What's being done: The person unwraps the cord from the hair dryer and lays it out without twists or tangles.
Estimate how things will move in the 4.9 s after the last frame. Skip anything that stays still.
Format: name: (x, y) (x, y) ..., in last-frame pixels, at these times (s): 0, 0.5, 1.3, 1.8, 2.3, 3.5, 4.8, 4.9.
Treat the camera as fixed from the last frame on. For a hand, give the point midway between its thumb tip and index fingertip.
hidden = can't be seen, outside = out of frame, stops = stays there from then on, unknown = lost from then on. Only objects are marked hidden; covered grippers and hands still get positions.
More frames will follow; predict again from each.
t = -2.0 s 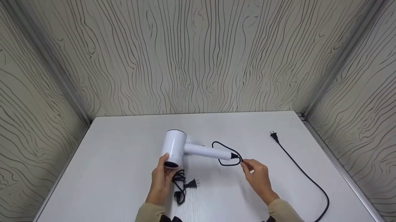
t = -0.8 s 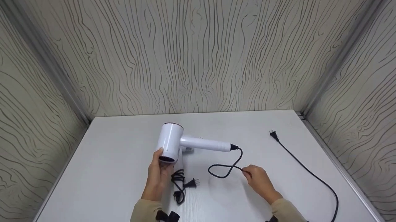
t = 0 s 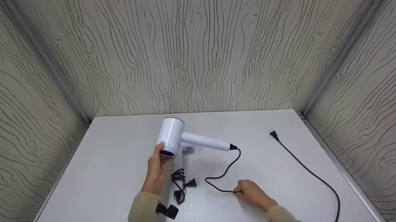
white hair dryer with black nozzle and black cord: (186, 137) (187, 137) (189, 142) (196, 144) (204, 147) (218, 149) (223, 151) (223, 152)
left hand: (169, 149) (171, 147) (175, 148) (181, 149) (191, 149) (206, 151) stops
right hand: (240, 199) (240, 201) (244, 203) (244, 201) (250, 200) (263, 194) (269, 197) (269, 197)

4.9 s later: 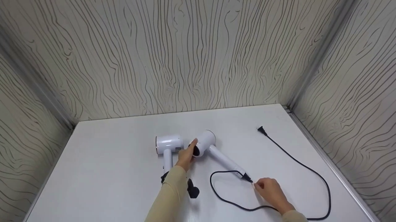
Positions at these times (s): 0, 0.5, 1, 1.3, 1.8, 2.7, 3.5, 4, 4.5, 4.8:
white hair dryer with black nozzle and black cord: (213, 150) (214, 149) (214, 149) (214, 149) (214, 149) (217, 147) (232, 135) (235, 133) stops
left hand: (197, 151) (199, 153) (198, 154) (197, 154) (198, 158) (220, 186) (220, 197) stops
right hand: (260, 192) (259, 191) (260, 186) (256, 180) (250, 179) (247, 178) (249, 173) (250, 169) stops

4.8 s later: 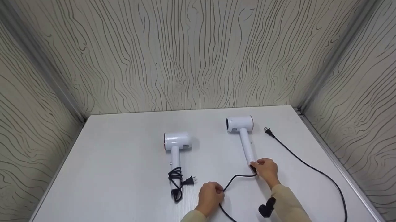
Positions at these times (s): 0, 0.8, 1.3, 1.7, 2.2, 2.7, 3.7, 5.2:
left hand: (227, 197) (214, 193) (199, 183) (185, 178) (173, 180) (167, 183) (167, 185) (168, 187)
right hand: (259, 169) (250, 168) (233, 173) (223, 178) (209, 181) (196, 182) (182, 190) (180, 194)

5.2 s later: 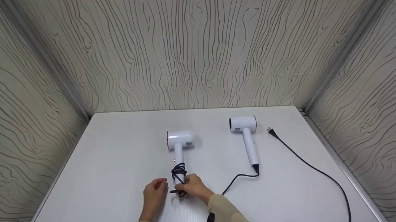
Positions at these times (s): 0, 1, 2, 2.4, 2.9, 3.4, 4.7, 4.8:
white hair dryer with copper end and black cord: (179, 149) (180, 150) (180, 152) (184, 154) (185, 158) (189, 160) (191, 158) (192, 157)
left hand: (171, 185) (187, 170) (190, 175) (192, 179) (192, 184) (195, 187) (201, 184) (201, 184)
right hand: (183, 192) (188, 190) (192, 196) (193, 202) (196, 208) (200, 204) (202, 196) (202, 196)

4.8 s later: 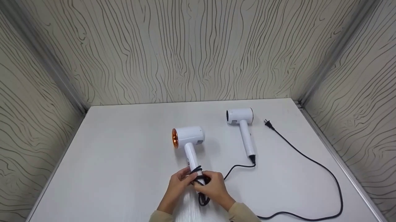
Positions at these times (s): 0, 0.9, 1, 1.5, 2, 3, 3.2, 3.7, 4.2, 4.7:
white hair dryer with copper end and black cord: (189, 149) (193, 146) (193, 146) (192, 150) (190, 153) (184, 157) (182, 158) (178, 159) (174, 157) (170, 158)
left hand: (199, 175) (179, 158) (178, 156) (175, 147) (177, 147) (172, 153) (171, 154) (167, 155) (158, 158) (155, 158)
right hand: (200, 186) (206, 183) (206, 184) (209, 187) (210, 190) (208, 191) (211, 186) (216, 183) (224, 173) (227, 176)

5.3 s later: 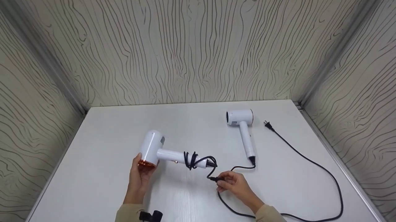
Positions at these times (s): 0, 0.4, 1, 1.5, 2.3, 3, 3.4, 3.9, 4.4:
white hair dryer with copper end and black cord: (163, 154) (161, 153) (162, 156) (166, 158) (173, 166) (171, 164) (165, 158) (157, 148) (152, 145)
left hand: (147, 158) (144, 159) (144, 162) (151, 162) (160, 167) (156, 164) (150, 161) (141, 156) (134, 154)
right hand: (222, 185) (223, 188) (225, 181) (235, 165) (244, 152) (242, 155) (244, 157) (239, 172) (231, 189)

